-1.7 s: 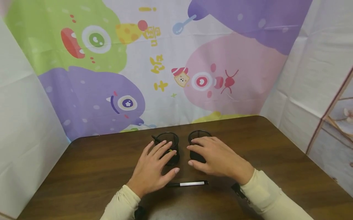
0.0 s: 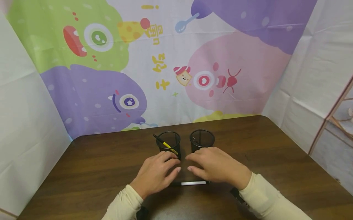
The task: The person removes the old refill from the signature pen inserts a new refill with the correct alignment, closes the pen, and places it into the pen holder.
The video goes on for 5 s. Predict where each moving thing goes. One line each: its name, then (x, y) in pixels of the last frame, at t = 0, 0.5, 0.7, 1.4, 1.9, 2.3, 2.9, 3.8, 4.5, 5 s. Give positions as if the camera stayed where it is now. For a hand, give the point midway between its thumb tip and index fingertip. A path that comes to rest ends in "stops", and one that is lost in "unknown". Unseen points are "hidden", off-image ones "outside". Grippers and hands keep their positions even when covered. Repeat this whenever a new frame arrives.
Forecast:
black and white pen: (188, 183) (188, 183) (188, 183) (188, 183) (187, 184) (187, 183) (187, 183) (186, 180) (185, 178) (184, 175)
left hand: (178, 163) (177, 165) (177, 167) (176, 169) (174, 168) stops
right hand: (185, 161) (187, 167) (189, 172) (191, 178) (191, 178) (192, 179) (193, 179) (192, 177) (192, 175) (191, 172)

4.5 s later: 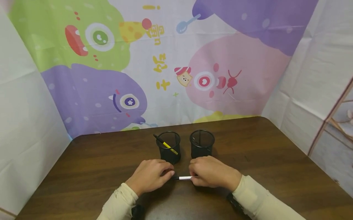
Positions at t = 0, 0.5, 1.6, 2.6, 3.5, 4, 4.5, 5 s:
black and white pen: (185, 178) (183, 175) (182, 173) (182, 171) (183, 168) stops
right hand: (192, 175) (191, 173) (189, 170) (184, 170) (186, 168) stops

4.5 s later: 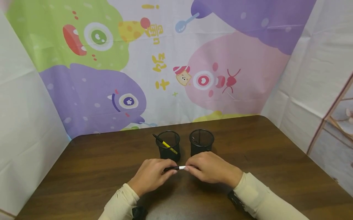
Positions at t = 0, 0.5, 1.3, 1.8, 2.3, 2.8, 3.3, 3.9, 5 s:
black and white pen: (183, 167) (183, 168) (183, 167) (183, 166) (183, 165) (183, 165) (185, 163) (187, 161) (185, 162)
left hand: (176, 167) (175, 167) (176, 167) (176, 165) (177, 164) (176, 164) (178, 162) (181, 160) (178, 160)
right hand: (184, 167) (185, 167) (185, 167) (185, 165) (184, 164) (184, 165) (186, 163) stops

